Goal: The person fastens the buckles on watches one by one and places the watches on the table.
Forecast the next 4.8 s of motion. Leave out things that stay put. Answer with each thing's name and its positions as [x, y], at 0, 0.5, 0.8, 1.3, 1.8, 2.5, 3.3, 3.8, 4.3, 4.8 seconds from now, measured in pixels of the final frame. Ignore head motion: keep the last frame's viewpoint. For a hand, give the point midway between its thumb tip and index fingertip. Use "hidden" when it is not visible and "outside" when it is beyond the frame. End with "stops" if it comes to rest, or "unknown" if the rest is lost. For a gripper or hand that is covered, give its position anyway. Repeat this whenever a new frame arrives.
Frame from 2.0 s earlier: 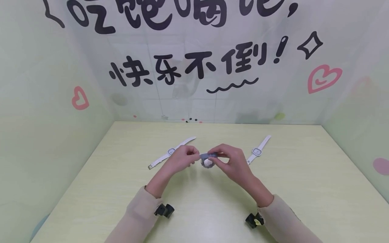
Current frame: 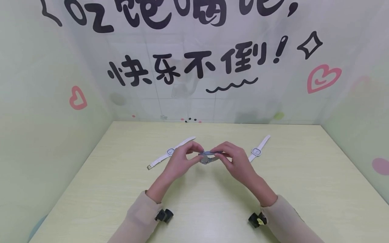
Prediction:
left hand: [198, 154] [203, 153] [202, 153] [197, 149] [195, 149] [198, 151] [200, 149] [200, 154] [201, 159] [201, 164]

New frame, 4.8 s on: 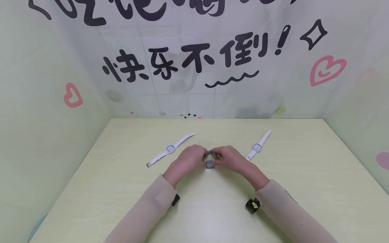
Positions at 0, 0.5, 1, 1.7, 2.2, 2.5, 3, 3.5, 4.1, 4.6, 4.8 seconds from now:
left hand: [200, 162] [201, 160] [202, 158] [202, 158] [201, 161] [201, 162] [201, 160] [193, 154] [180, 149] [168, 148] [162, 151]

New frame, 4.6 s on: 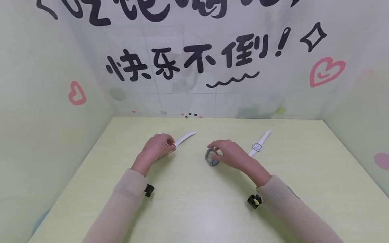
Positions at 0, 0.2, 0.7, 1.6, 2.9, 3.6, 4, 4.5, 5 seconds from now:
white wristwatch: [175, 145] [173, 147] [173, 148] [185, 143] [209, 145] [214, 150] [218, 151] [221, 151] [223, 146]
left hand: [169, 147] [164, 149] [159, 155] [173, 148] [195, 146] [200, 157] [201, 157] [200, 155] [193, 140]
right hand: [205, 153] [205, 153] [205, 154] [202, 154] [199, 142] [204, 136] [208, 136] [215, 134] [219, 133]

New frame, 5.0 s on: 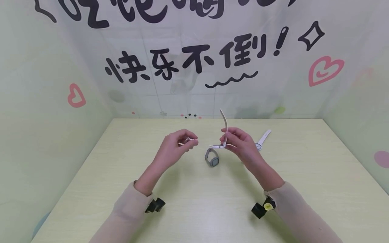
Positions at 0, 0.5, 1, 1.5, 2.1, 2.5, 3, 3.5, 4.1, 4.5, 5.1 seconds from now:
white wristwatch: [218, 146] [210, 145] [209, 146] [209, 147] [210, 148] [210, 148] [209, 148] [205, 150] stops
left hand: [192, 141] [184, 130] [185, 127] [189, 128] [192, 131] [191, 131] [191, 132] [195, 135] [200, 140] [204, 144] [203, 150]
right hand: [218, 133] [211, 137] [207, 139] [206, 141] [207, 142] [206, 143] [205, 144] [204, 146] [204, 140] [204, 142] [210, 139]

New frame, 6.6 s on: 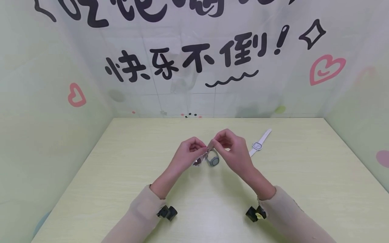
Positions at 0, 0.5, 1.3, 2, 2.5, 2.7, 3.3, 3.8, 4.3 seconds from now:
right hand: [208, 141] [206, 142] [203, 145] [207, 143] [206, 145] [205, 146] [207, 147] [207, 149] [203, 152]

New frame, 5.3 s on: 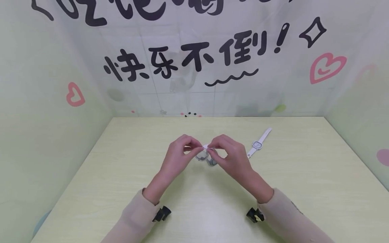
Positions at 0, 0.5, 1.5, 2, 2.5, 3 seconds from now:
right hand: [203, 149] [199, 150] [207, 145] [207, 145] [205, 145] [209, 142]

